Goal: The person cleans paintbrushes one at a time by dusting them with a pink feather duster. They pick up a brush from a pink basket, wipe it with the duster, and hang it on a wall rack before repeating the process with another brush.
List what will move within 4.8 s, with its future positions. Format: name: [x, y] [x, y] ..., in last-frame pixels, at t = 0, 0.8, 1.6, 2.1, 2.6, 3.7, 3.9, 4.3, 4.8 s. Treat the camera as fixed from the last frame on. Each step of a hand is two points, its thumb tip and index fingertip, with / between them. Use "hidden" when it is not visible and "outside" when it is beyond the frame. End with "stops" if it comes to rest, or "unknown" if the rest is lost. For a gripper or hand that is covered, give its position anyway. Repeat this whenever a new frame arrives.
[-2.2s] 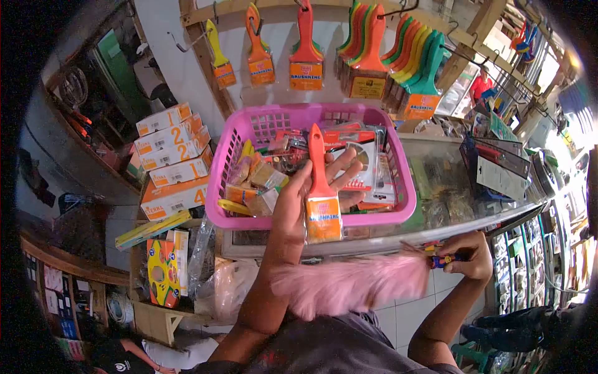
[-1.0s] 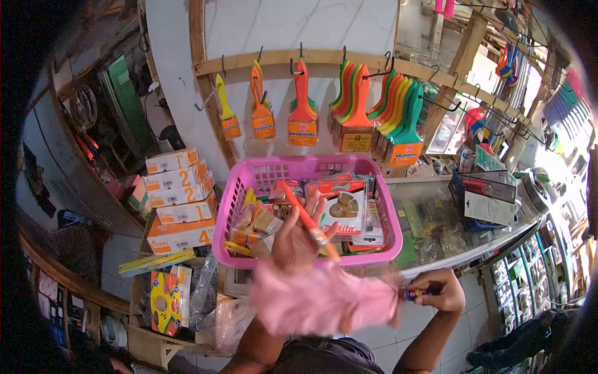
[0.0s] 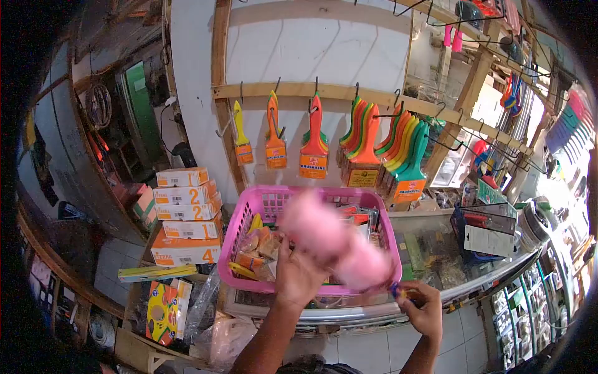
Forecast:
pink feather duster: [338, 245] [323, 290] [431, 227] [416, 259] [412, 255] [414, 261] stops
orange-handled paintbrush: [320, 251] [323, 254] [322, 252] [301, 239] [296, 237] [284, 190] [280, 194] [275, 171] [274, 141]
left hand: [284, 237]/[316, 225] [288, 239]/[312, 225] [296, 236]/[313, 228] [299, 229]/[300, 226] [297, 227]/[297, 210] [280, 207]/[278, 203] [277, 206]/[280, 206] [267, 191]/[265, 188] [263, 161]/[261, 158]
right hand: [396, 302]/[399, 290] [394, 308]/[394, 296] [447, 286]/[448, 284] [431, 297]/[436, 292] [428, 283]/[434, 274] [298, 204]/[295, 211] [296, 202]/[292, 212] [282, 184]/[282, 187] [277, 155]/[283, 159]

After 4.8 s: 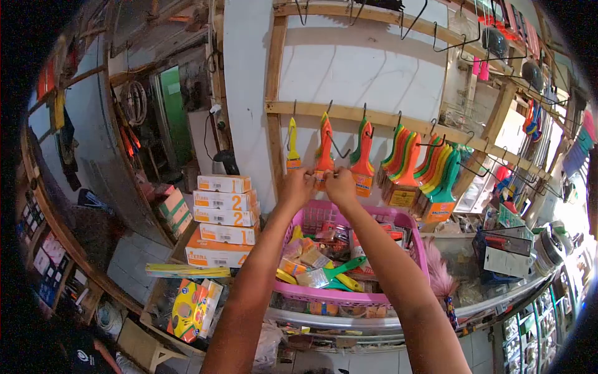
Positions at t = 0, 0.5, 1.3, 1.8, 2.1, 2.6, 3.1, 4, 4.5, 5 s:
pink feather duster: [441, 275] [441, 275] [445, 272] [383, 278] [414, 267] [410, 335] [410, 332] [392, 357] [377, 343] [390, 303]
green-handled paintbrush: [329, 273] [329, 273] [339, 246] [358, 230] [371, 259] [375, 264] [376, 263] [372, 266] [373, 274] [370, 248]
left hand: [314, 176]/[312, 173] [318, 238]/[315, 232] [338, 244]/[349, 232] [357, 244]/[368, 231] [361, 248]/[373, 237] [366, 254]/[379, 245] [368, 252]/[384, 246] [373, 259]/[381, 252] [368, 259]/[377, 252] [367, 260]/[376, 252]
right hand: [326, 172]/[331, 176] [433, 259]/[431, 255] [452, 306]/[457, 304] [419, 327]/[422, 320] [432, 329]/[434, 326] [450, 334]/[450, 330] [453, 333]/[450, 325] [450, 329]/[449, 317] [447, 337]/[443, 326] [445, 336]/[444, 325]

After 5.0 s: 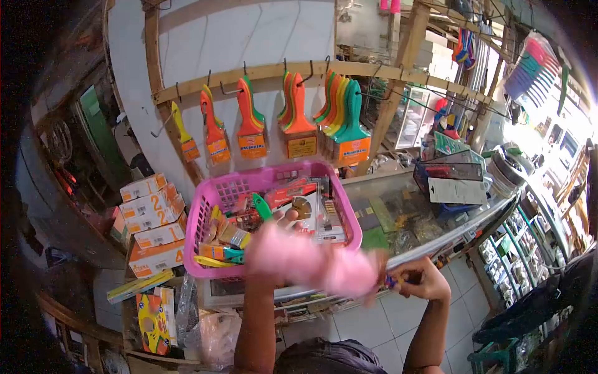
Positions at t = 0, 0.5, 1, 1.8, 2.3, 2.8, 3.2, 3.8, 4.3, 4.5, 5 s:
pink feather duster: [320, 264] [325, 234] [337, 263] [375, 323] [341, 344] [321, 288] [328, 296] [309, 306] [314, 223] [314, 260] [303, 312]
green-handled paintbrush: [264, 211] [276, 241] [266, 218] [276, 234] [275, 234] [278, 234] [277, 234] [277, 235] [279, 238] [265, 212] [276, 237]
left hand: [268, 225]/[279, 213] [272, 228]/[280, 213] [260, 224]/[281, 215] [261, 222]/[282, 211] [259, 220]/[278, 209] [263, 220]/[284, 208] [265, 231]/[280, 211] [249, 221]/[276, 205] [256, 220]/[279, 212] [244, 230]/[272, 207] [249, 222]/[283, 212]
right hand: [395, 290]/[391, 277] [396, 290]/[393, 279] [399, 285]/[392, 280] [398, 296]/[390, 288] [401, 305]/[395, 296] [400, 288]/[397, 279] [399, 284]/[399, 277] [397, 289]/[387, 276] [389, 278]/[384, 260] [396, 278]/[392, 260] [394, 288]/[387, 271]

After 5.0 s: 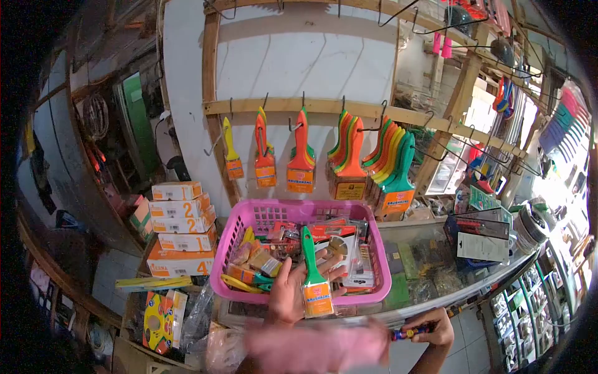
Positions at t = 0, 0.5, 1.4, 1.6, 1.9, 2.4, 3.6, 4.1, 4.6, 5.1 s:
pink feather duster: [322, 347] [334, 268] [338, 273] [324, 292] [339, 263] [325, 291] [324, 291] [331, 294] outside [332, 292]
green-handled paintbrush: [313, 276] [311, 279] [309, 282] [302, 247] [311, 278] [303, 251] [306, 253] [307, 249] [311, 276] [306, 256]
left hand: [289, 257]/[323, 252] [291, 268]/[304, 251] [284, 258]/[313, 247] [286, 258]/[313, 247] [285, 258]/[311, 249] [281, 259]/[311, 248] [278, 258]/[320, 252] [280, 258]/[315, 252] [281, 255]/[324, 251] [279, 256]/[322, 251]
right hand: [412, 337]/[408, 320] [398, 330]/[395, 318] [404, 333]/[403, 326] [404, 332]/[404, 324] [405, 330]/[403, 321] [407, 319]/[405, 317] [405, 325]/[402, 320] [414, 324]/[411, 318] [415, 333]/[413, 326] [415, 322]/[414, 315]

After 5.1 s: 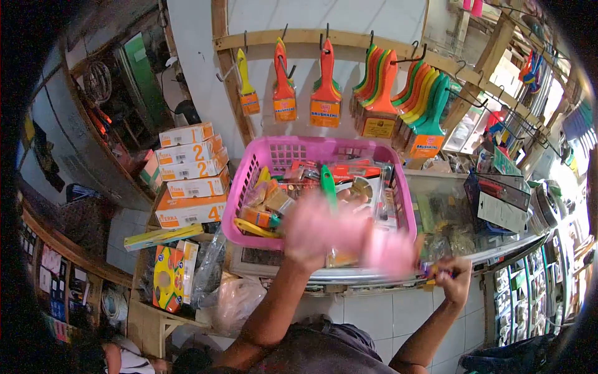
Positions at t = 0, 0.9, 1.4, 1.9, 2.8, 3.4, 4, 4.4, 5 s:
pink feather duster: [355, 238] [355, 261] [379, 206] [372, 325] [368, 214] [371, 209] [363, 208] [338, 312] [338, 290]
green-handled paintbrush: [331, 196] [335, 218] [338, 224] [337, 220] [337, 236] [335, 221] stops
left hand: [300, 195]/[348, 192] [303, 194]/[345, 188] [307, 211]/[348, 191] [302, 196]/[350, 194] stops
right hand: [440, 280]/[437, 273] [442, 283]/[439, 275] [449, 269]/[449, 269] [453, 271]/[448, 269] [444, 269]/[443, 271] [442, 271]/[439, 272] [439, 269]/[435, 270] [438, 277]/[433, 271] [439, 274]/[432, 275]

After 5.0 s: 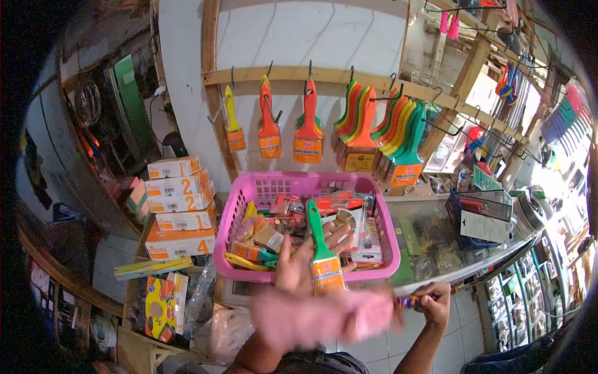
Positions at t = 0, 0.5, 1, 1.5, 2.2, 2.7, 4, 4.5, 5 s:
pink feather duster: [329, 316] [344, 251] [344, 245] [330, 296] [344, 251] [321, 316] [341, 267] [361, 270] [384, 299]
green-handled paintbrush: [322, 252] [324, 264] [323, 266] [316, 246] [320, 246] [323, 247] hidden [290, 225] [321, 249]
left hand: [286, 232]/[331, 222] [295, 237]/[332, 223] [289, 235]/[332, 226] [304, 240]/[319, 225] [298, 231]/[317, 217] [276, 234]/[312, 216] [284, 233]/[311, 216] [285, 232]/[314, 216] [287, 235]/[314, 219]
right hand: [425, 292]/[418, 294] [420, 292]/[416, 290] [420, 292]/[417, 292] [419, 299]/[416, 280] [413, 301]/[409, 293] [408, 309]/[405, 297] [423, 303]/[418, 292] [433, 299]/[425, 289] [433, 278]/[429, 273]

